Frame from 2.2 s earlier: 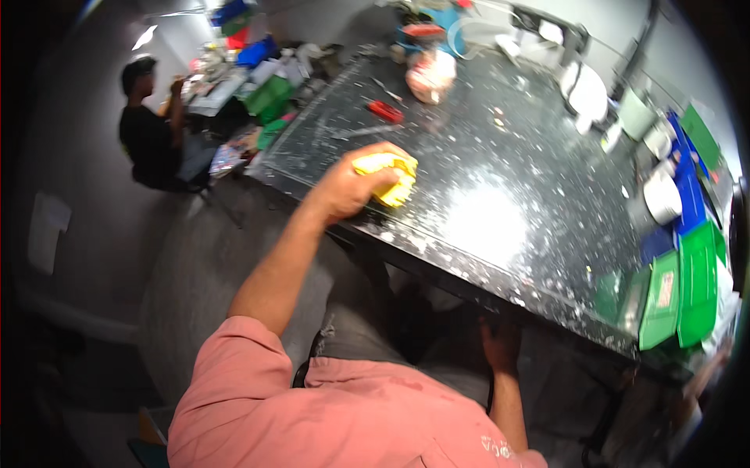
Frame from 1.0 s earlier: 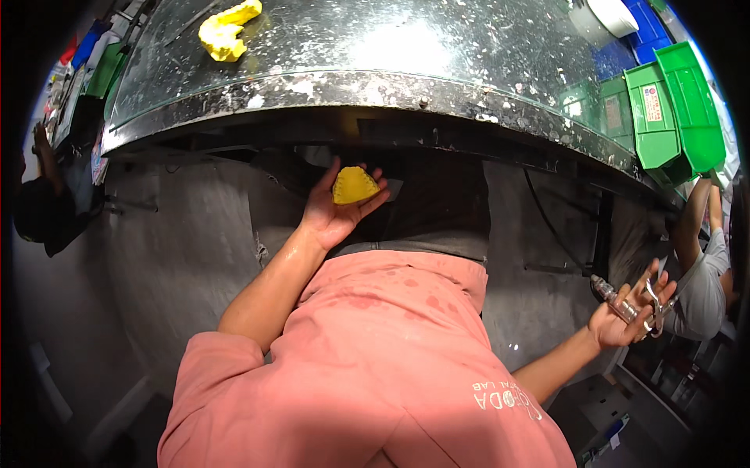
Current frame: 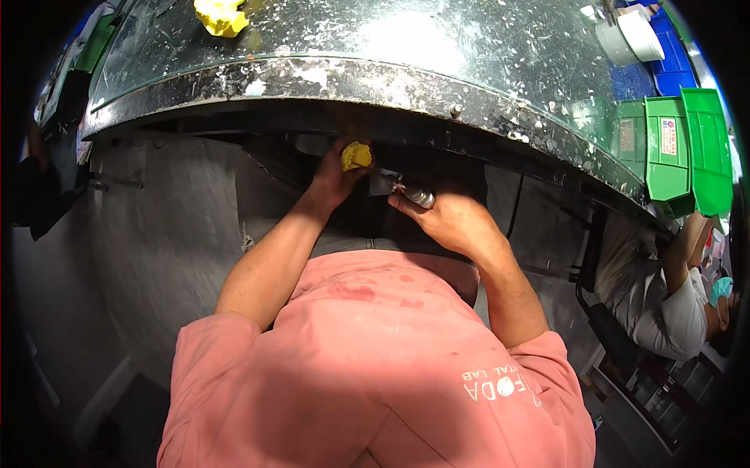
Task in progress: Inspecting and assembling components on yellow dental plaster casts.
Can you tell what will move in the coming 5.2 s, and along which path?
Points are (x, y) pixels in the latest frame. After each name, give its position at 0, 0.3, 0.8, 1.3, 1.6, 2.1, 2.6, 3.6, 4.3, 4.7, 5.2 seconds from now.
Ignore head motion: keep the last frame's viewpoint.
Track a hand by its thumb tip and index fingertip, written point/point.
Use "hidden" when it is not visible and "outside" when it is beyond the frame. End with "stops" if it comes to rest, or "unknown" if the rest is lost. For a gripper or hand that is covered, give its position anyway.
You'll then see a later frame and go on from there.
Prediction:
yellow upper-jaw plaster cast with full palate: (356, 156) (358, 156) (356, 158) (340, 158) (341, 158) (361, 167) (363, 164) (362, 182) (178, 20) (170, 14) (170, 14)
yellow horseshoe-shaped lower-jaw plaster cast: (220, 15) (220, 15) (220, 15) (220, 15) (220, 15) (220, 15) (220, 15) (220, 15) (220, 15) (229, 10) (326, 213)
metal air blow gun with hose: (415, 195) (419, 193) (435, 190) (427, 204) (435, 208) (439, 192) (435, 178) (454, 196) (448, 206) (445, 208) (475, 223)
left hand: (347, 140)/(366, 140) (346, 139)/(368, 146) (350, 136)/(366, 140) (329, 143)/(344, 142) (328, 138)/(349, 142) (364, 146)/(372, 155) (364, 146)/(374, 152) (364, 164)/(371, 169) (156, 16)/(157, 8) outside (310, 193)/(336, 166)
right hand: (392, 203)/(399, 196) (396, 196)/(403, 188) (418, 197)/(424, 187) (417, 214)/(410, 211) (423, 224)/(430, 215) (417, 211)/(428, 202) (414, 185)/(420, 168) (435, 210)/(448, 212) (429, 211)/(433, 194) (427, 213)/(432, 197) (452, 234)/(452, 221)

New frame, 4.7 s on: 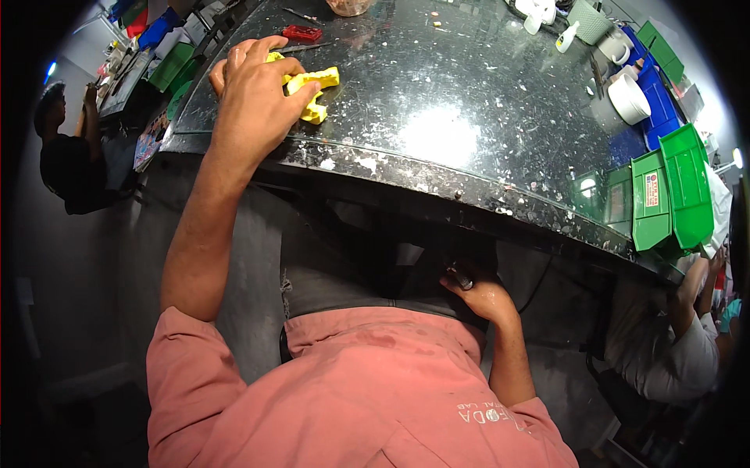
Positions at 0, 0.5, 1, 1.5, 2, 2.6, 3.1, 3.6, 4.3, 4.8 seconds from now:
yellow horseshoe-shaped lower-jaw plaster cast: (311, 94) (360, 266) (382, 239) (386, 240) (386, 237) (385, 238) (385, 243) (385, 241) (384, 238) (391, 237)
metal air blow gun with hose: (459, 277) (482, 287) (445, 278) (434, 278) (431, 275) (445, 269) (438, 275) (439, 272) (440, 268) (459, 263)
left hand: (310, 83)/(295, 66) (350, 248)/(373, 230) (381, 220)/(404, 226) (385, 223)/(395, 232) (382, 217)/(392, 227) (380, 216)/(398, 230) (384, 218)/(397, 230) (384, 220)/(402, 231) (382, 221)/(406, 231) (389, 219)/(406, 228)
right hand: (443, 280)/(449, 268) (461, 295)/(463, 286) (425, 283)/(438, 275) (422, 280)/(433, 279) (422, 279)/(434, 282) (425, 275)/(440, 274) (420, 281)/(432, 276) (420, 279)/(434, 279) (422, 272)/(437, 277) (436, 268)/(452, 277)

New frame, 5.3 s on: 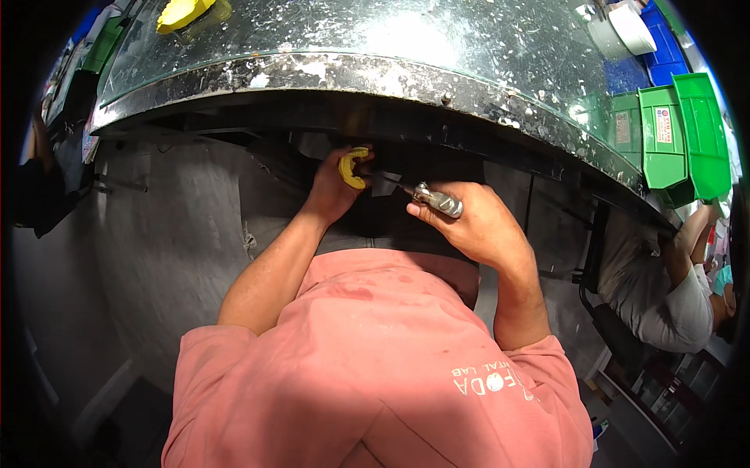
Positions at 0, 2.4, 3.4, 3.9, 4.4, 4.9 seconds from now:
yellow horseshoe-shaped lower-jaw plaster cast: (353, 166) outside outside outside outside outside
left hand: (347, 147)/(367, 148) (329, 8)/outside (392, 24)/outside (354, 18)/outside (365, 18)/outside (359, 17)/outside
right hand: (412, 210)/(430, 212) (482, 225)/(499, 211) outside outside (422, 2)/outside (417, 4)/outside

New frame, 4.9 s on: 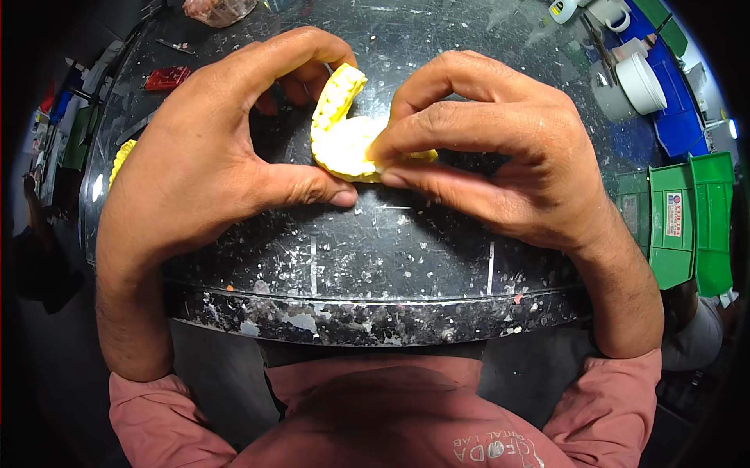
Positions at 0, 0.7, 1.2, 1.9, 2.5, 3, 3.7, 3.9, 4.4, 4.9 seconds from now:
yellow upper-jaw plaster cast with full palate: (122, 160) (122, 160) (122, 160) (122, 160) (122, 160) (143, 171) outside outside outside (389, 4)
yellow horseshoe-shaped lower-jaw plaster cast: (346, 138) (344, 130) (346, 130) (341, 124) (345, 117) (364, 132) (364, 132) (356, 119) (287, 13) (332, 100)
small ivory dental crown: hidden (376, 163) (378, 162) (374, 156) (362, 152) (438, 76) (434, 74) stops
left hand: (338, 206)/(349, 72) (318, 198)/(338, 75) (319, 200)/(336, 76) (324, 194)/(342, 75) (348, 206)/(372, 48) (129, 176)/(117, 160) outside (356, 112)/(309, 52) (294, 4)/outside outside
right hand: (410, 176)/(391, 148) (391, 183)/(380, 148) (390, 182)/(379, 144) (387, 175)/(375, 142) (396, 157)/(390, 126) (449, 80)/(448, 43) (608, 3)/outside outside outside (492, 24)/outside

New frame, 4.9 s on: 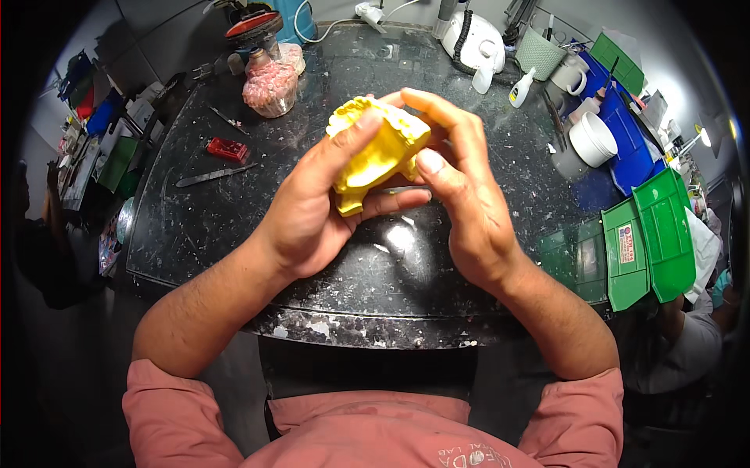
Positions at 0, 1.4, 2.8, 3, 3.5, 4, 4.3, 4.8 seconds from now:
yellow upper-jaw plaster cast with full palate: (377, 143) (348, 131) (421, 143) (397, 150) (406, 141) (406, 173) (405, 189) (400, 191)
yellow horseshoe-shaped lower-jaw plaster cast: (352, 199) (456, 101) (382, 139) (364, 145) (414, 192) (419, 235) (425, 248) (419, 255)
left hand: (360, 113)/(401, 115) (311, 105)/(377, 111) (383, 172)/(381, 86) (381, 198)/(386, 105) (371, 233)/(365, 101) (391, 253)/(377, 112) (400, 281)/(381, 130) (407, 263)/(375, 117)
right hand: (424, 154)/(410, 109) (516, 101)/(465, 70) (413, 226)/(451, 104) (397, 216)/(415, 124) (419, 235)/(442, 100) (413, 257)/(450, 127) (412, 255)/(447, 149) (407, 259)/(450, 163)

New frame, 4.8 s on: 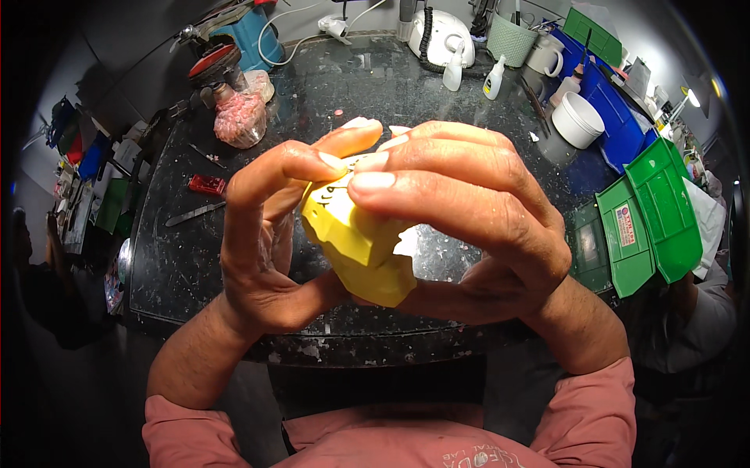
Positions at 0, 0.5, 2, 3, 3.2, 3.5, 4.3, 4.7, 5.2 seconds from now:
yellow upper-jaw plaster cast with full palate: (349, 216) (346, 219) (328, 187) (204, 345) (202, 340) (217, 346) (346, 253) (341, 270) (350, 265)
yellow horseshoe-shaped lower-jaw plaster cast: (377, 278) (383, 286) (435, 164) (462, 193) stops
flat steel scalpel: (196, 213) (196, 213) (196, 213) (174, 228) (177, 232) (155, 202) (353, 204) (329, 233) (366, 243)
left hand: (379, 282)/(311, 146) (379, 299)/(306, 172) (265, 168)/(348, 130) (159, 311)/(204, 291) (156, 322)/(200, 284) (170, 323)/(226, 289) (333, 227)/(367, 208) (349, 255)/(371, 223) (352, 235)/(378, 220)
right hand: (371, 282)/(376, 187) (376, 297)/(406, 174) (464, 152)/(421, 125) (205, 213)/(203, 202) (208, 215)/(209, 205) (223, 190)/(217, 182) (396, 266)/(395, 236) (403, 283)/(404, 268) (410, 256)/(407, 258)

